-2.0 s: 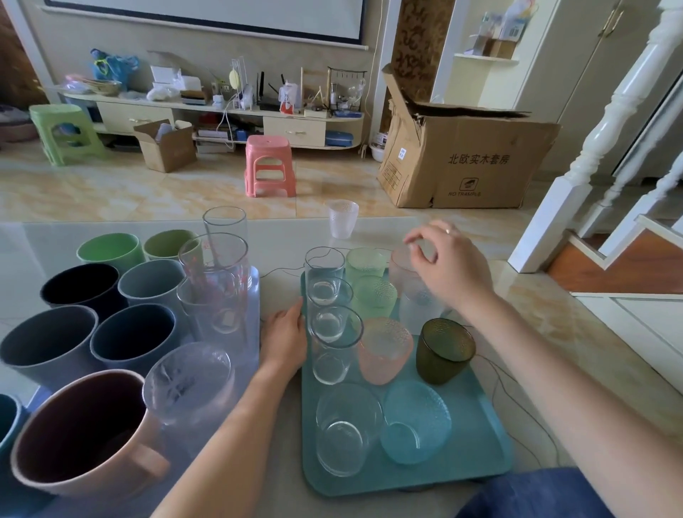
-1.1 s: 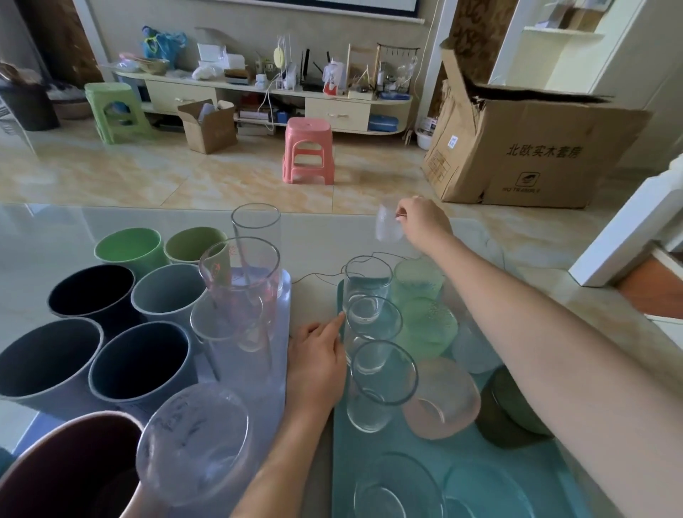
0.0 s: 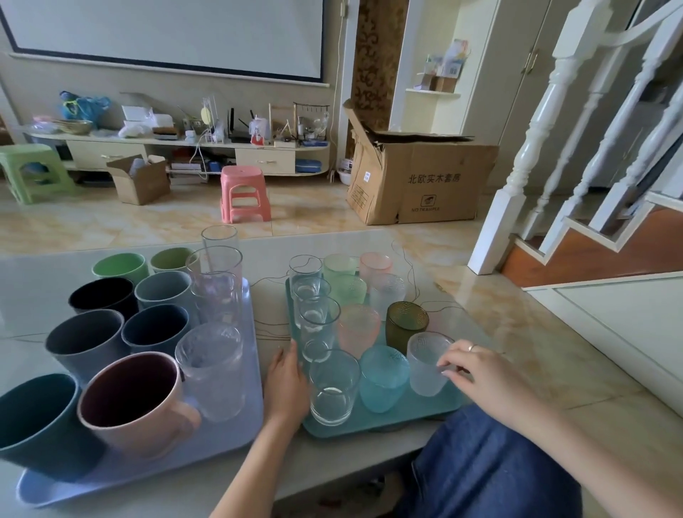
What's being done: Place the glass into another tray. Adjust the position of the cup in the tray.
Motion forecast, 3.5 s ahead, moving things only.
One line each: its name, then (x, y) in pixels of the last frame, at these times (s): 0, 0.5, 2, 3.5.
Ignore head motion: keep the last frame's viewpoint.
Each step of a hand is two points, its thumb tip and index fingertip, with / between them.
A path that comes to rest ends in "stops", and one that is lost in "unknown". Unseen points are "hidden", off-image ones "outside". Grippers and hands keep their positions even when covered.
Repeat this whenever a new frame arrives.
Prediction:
left hand: (292, 365)/(291, 337) (292, 361)/(290, 336) (299, 334)/(303, 311) (305, 255)/(317, 262)
right hand: (442, 369)/(436, 369) (457, 348)/(459, 358) (456, 312)/(441, 306) (415, 248)/(395, 251)

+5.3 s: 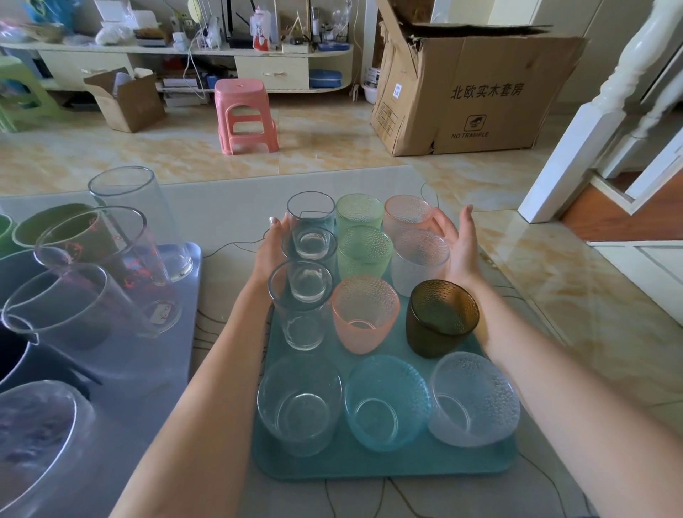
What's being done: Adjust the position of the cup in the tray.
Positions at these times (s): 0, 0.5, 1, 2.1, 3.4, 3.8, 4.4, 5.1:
frosted white textured glass: (473, 401) (473, 401) (473, 401) (473, 401) (477, 478) outside hidden hidden
short clear glass: (301, 404) (301, 404) (301, 404) (301, 404) (305, 405) (308, 394) (299, 382) (300, 383)
blue textured glass: (386, 404) (386, 404) (386, 404) (386, 404) (386, 404) (386, 404) (379, 419) (364, 421)
left hand: (290, 217)/(293, 221) (290, 211)/(293, 219) (286, 212)/(292, 217) (269, 229)/(293, 231) (272, 335)/(263, 373) (270, 367)/(283, 360) (256, 355)/(267, 354) (261, 357)/(269, 359)
right hand: (464, 203)/(429, 208) (462, 206)/(427, 211) (461, 209)/(426, 212) (479, 231)/(442, 236) (457, 334)/(462, 336) (445, 437)/(445, 421) (401, 459)/(389, 409) (364, 429)/(364, 401)

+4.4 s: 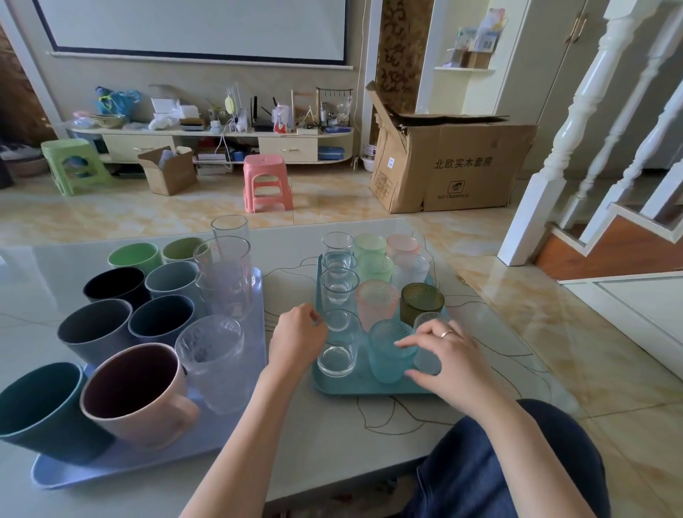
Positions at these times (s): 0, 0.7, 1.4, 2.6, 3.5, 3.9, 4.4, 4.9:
frosted white textured glass: (430, 340) (430, 340) (430, 340) (427, 342) (439, 310) stops
teal tray: (387, 323) (387, 323) (387, 323) (387, 323) (390, 308) (391, 302) stops
short clear glass: (337, 343) (338, 342) (339, 338) (339, 339) (358, 323) stops
blue textured glass: (390, 350) (381, 341) (381, 340) (406, 315) stops
left hand: (313, 320)/(318, 322) (317, 321)/(321, 324) (317, 317)/(320, 321) (320, 317)/(323, 330) (333, 340)/(328, 345) (336, 336)/(334, 340) (312, 327)/(323, 327) (206, 237)/(218, 229)
right hand: (403, 369)/(395, 341) (381, 355)/(380, 342) (384, 347)/(381, 341) (433, 320)/(426, 318) (475, 330)/(469, 322) (473, 323)/(465, 313) (499, 318)/(499, 302) (336, 258)/(324, 251)

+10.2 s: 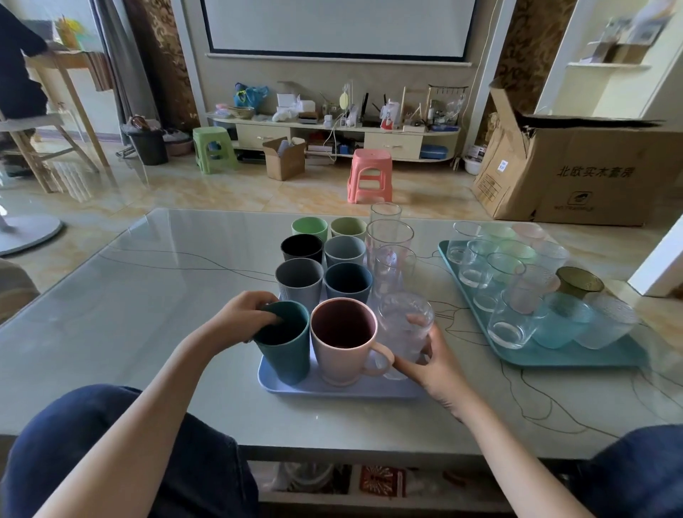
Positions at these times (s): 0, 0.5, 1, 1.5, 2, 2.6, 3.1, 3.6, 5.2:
left hand: (274, 320)/(279, 322) (265, 317)/(272, 320) (266, 311)/(268, 319) (265, 267)/(270, 275) (282, 274)/(287, 275) (279, 266)/(290, 278) (273, 243)/(275, 251) (288, 248)/(296, 251) (296, 225)/(306, 220)
right hand: (384, 359)/(403, 318) (386, 362)/(404, 320) (407, 367)/(402, 321) (418, 296)/(416, 276) (395, 306)/(389, 280) (398, 307)/(392, 283) (407, 291)/(410, 261) (386, 284)/(393, 254) (388, 260)/(387, 243)

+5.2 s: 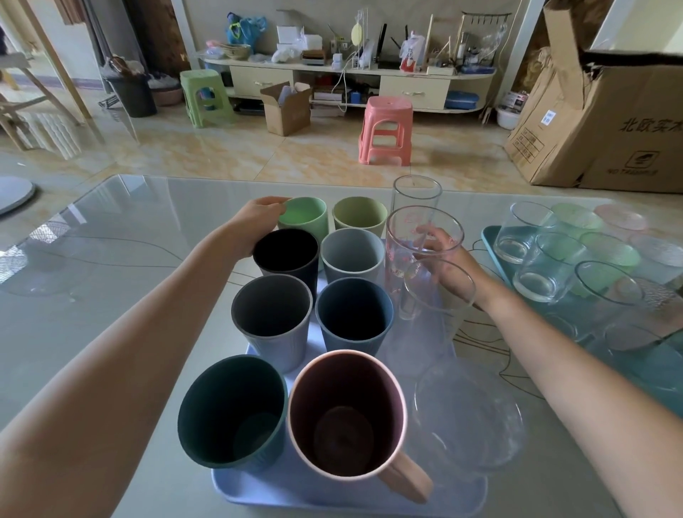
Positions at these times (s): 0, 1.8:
left hand: (283, 209)/(297, 201) (250, 234)/(276, 249)
right hand: (414, 260)/(414, 235) (466, 266)/(432, 265)

